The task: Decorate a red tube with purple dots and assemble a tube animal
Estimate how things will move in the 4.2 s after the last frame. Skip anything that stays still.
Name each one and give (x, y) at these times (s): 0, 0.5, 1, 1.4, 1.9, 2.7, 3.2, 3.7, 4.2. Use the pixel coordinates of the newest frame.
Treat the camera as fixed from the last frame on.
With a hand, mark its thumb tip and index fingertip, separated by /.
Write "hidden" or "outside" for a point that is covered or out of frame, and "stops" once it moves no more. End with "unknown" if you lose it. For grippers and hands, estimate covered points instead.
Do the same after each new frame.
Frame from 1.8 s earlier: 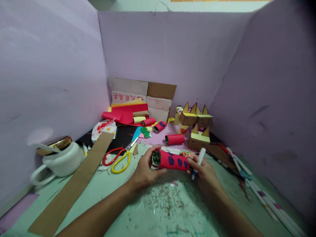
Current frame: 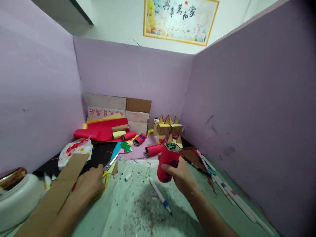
long red tube with purple dots: (168, 163) (168, 165) (163, 166) (161, 167) (160, 169) (159, 169) (165, 167) (161, 170) (155, 175)
scissors with red and yellow handles: (106, 170) (97, 158) (116, 168) (136, 178) (135, 179) (134, 179) (109, 168) (101, 173) (107, 174)
left hand: (97, 182)/(102, 170) (104, 157)/(100, 158) unknown
right hand: (162, 166)/(161, 158) (162, 171)/(163, 163) (162, 179)/(159, 169) (161, 180)/(158, 173) (160, 181)/(157, 175) (160, 181)/(156, 175) (160, 175)/(162, 167) (154, 182)/(156, 170) (146, 187)/(147, 175)

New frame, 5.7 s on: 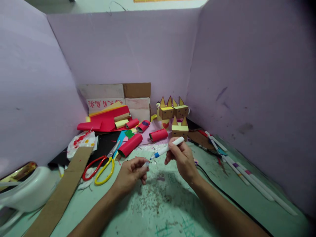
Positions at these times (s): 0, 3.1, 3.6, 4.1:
long red tube with purple dots: (130, 145) (134, 146) (156, 149) (132, 145)
left hand: (151, 168)/(149, 164) (131, 158)/(126, 151) (151, 165)/(146, 155) (138, 153)/(136, 150)

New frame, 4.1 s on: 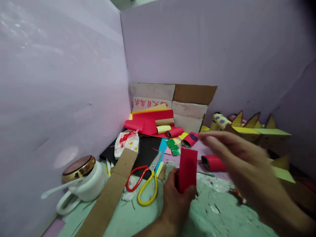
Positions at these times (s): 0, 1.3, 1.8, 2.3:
long red tube with purple dots: (188, 171) (189, 182) (198, 168) (197, 168)
left hand: (196, 186)/(185, 173) (201, 187)/(194, 173) (195, 184)/(192, 179) (196, 183)/(192, 176)
right hand: (203, 137)/(195, 138) (131, 135)/(131, 135) unknown

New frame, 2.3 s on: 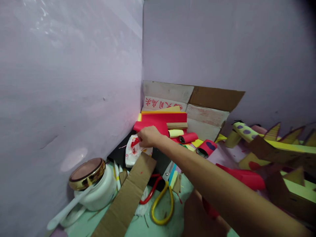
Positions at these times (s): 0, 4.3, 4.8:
gold-rimmed lid: (87, 173) (84, 171) (94, 151)
right hand: (142, 143)/(141, 141) (98, 178)/(93, 155) (88, 161)/(96, 137)

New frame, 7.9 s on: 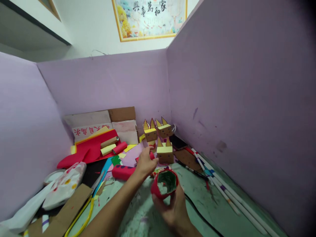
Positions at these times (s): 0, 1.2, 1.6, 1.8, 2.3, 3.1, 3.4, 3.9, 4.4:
colorful patterned glue gun: hidden (168, 179) (168, 174) (170, 173) (178, 172) (161, 187) (159, 191) stops
short red tube with a purple patch: (164, 184) (130, 192) (129, 190) (129, 190) (130, 190) (131, 193) stops
left hand: (156, 159)/(155, 150) (134, 199)/(132, 183) (132, 195)/(129, 182) (131, 194)/(128, 183) (132, 194)/(128, 182) (132, 199)/(131, 184) stops
right hand: (154, 195)/(159, 174) (171, 178)/(175, 177) (170, 185)/(173, 184) (168, 184)/(174, 185) (174, 170)/(175, 178) (157, 203)/(157, 202) (157, 209)/(154, 203) (158, 211)/(158, 209) (156, 210)/(161, 208)

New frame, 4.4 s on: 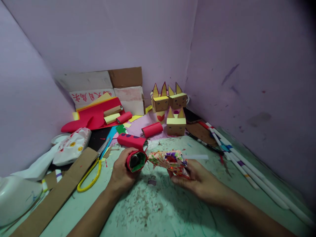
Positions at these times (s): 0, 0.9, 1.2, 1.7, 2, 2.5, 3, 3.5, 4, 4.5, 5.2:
colorful patterned glue gun: (169, 162) (169, 162) (169, 163) (175, 143) (172, 144) (171, 149) stops
short red tube with a purple patch: (136, 161) (137, 162) (136, 161) (131, 157) (138, 163) (147, 171) (151, 168) (151, 169) (151, 170) (144, 167) (148, 170)
left hand: (140, 165)/(138, 153) (140, 165)/(138, 153) (140, 163)/(137, 152) (142, 163)/(135, 152) (146, 174)/(143, 157) (150, 186)/(154, 161) (150, 178)/(148, 159) (150, 180)/(147, 161) (147, 179)/(148, 162) (146, 175)/(141, 154) (150, 183)/(149, 160)
right hand: (167, 179)/(171, 177) (169, 177)/(173, 177) (168, 182)/(174, 179) (177, 152)/(177, 151) (175, 149)/(177, 154) (148, 186)/(143, 147) (151, 184)/(150, 146) (151, 180)/(151, 145) (149, 184)/(152, 146) (153, 201)/(150, 146) (147, 190)/(137, 165)

